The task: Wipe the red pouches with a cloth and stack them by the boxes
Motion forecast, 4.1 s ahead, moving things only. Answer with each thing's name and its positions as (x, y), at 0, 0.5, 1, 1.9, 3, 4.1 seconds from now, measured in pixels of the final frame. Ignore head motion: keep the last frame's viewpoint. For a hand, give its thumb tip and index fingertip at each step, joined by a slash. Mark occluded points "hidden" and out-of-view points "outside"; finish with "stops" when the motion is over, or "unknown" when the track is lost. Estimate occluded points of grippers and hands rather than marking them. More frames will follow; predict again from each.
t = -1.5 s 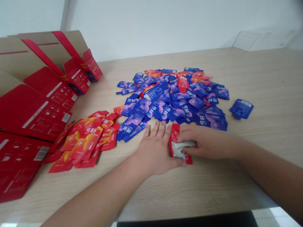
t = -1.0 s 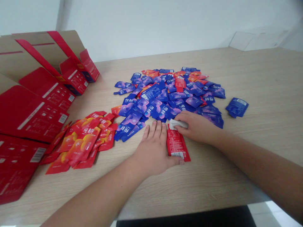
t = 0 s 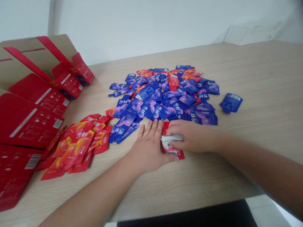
white cloth: (170, 141) (169, 122) (174, 145) (166, 119) (168, 117) (166, 127)
red pouch: (172, 142) (172, 141) (170, 140) (170, 140) (63, 150) hidden
left hand: (179, 158)/(162, 122) (179, 158)/(160, 122) (181, 159)/(162, 123) (179, 157)/(160, 125) (78, 152)/(77, 134) (147, 93)/(142, 88)
right hand: (171, 144)/(169, 142) (168, 124)/(167, 122) (177, 150)/(174, 151) (166, 122)/(165, 118) (168, 120)/(167, 114) (166, 131)/(162, 123)

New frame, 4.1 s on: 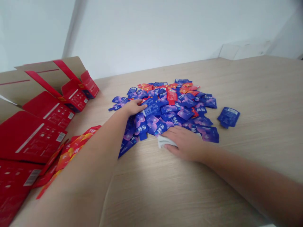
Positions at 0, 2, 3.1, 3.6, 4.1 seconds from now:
white cloth: (165, 142) (164, 141) (166, 140) (173, 176) (166, 142)
red pouch: hidden (144, 106) (154, 157) (136, 142) (154, 157)
red pouch: hidden hidden (163, 157) (157, 160) (151, 137)
left hand: (147, 106)/(142, 102) (143, 114)/(142, 104) (157, 174)/(157, 147) (141, 146)/(142, 133) (155, 168)/(159, 144)
right hand: (165, 146)/(161, 138) (165, 146)/(161, 137) (167, 146)/(162, 139) (174, 180)/(166, 176) (166, 148)/(164, 140)

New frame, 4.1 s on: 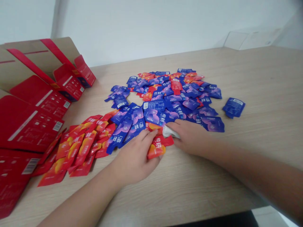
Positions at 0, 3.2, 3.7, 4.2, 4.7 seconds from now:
white cloth: (169, 132) hidden (168, 144) (173, 172) (171, 141)
red pouch: (158, 146) (167, 151) (170, 153) (167, 151) (171, 156)
left hand: (160, 156)/(163, 133) (175, 177)/(167, 131) (174, 173)/(164, 126) (175, 179)/(168, 137) (176, 178)/(164, 135)

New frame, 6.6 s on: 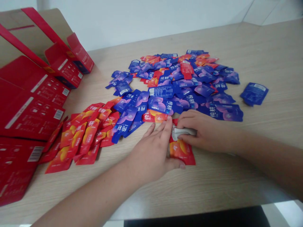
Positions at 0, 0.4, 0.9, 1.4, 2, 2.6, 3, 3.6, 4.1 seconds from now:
white cloth: (181, 132) (182, 117) (190, 109) (183, 121) (179, 130) (181, 124) (179, 151) (179, 119) (181, 149)
red pouch: (181, 145) (178, 134) (172, 131) (176, 142) (175, 142) (175, 145) (174, 141) (176, 141) (176, 139)
left hand: (183, 167)/(172, 118) (194, 183)/(189, 154) (164, 141)/(174, 126) (184, 158)/(171, 122) (183, 161)/(168, 117) (174, 162)/(168, 120) (178, 163)/(169, 120) (179, 162)/(169, 122) (180, 160)/(168, 121)
right hand: (180, 137)/(179, 137) (180, 118)/(180, 117) (187, 111)/(188, 110) (184, 125)/(180, 120) (178, 132)/(175, 132) (179, 127)/(175, 121) (179, 152)/(176, 151) (177, 122)/(174, 117) (184, 152)/(178, 153)

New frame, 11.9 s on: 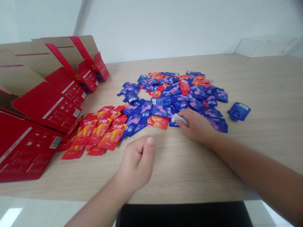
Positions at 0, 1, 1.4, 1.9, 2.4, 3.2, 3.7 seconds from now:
white cloth: (179, 119) (179, 120) (180, 118) (181, 125) (175, 137) (178, 125) (181, 121)
red pouch: hidden (131, 94) (160, 118) (171, 139) (172, 141) (171, 139) (176, 135)
left hand: (150, 134)/(144, 152) (131, 99)/(124, 97) (165, 122)/(159, 120) (173, 148)/(169, 123) (175, 157)/(172, 122) (176, 136)/(165, 120) (184, 136)/(169, 116)
right hand: (177, 121)/(176, 119) (176, 122)/(175, 118) (178, 120)/(177, 117) (180, 128)/(178, 123) (175, 138)/(172, 137) (176, 127)/(175, 123) (179, 123)/(180, 122)

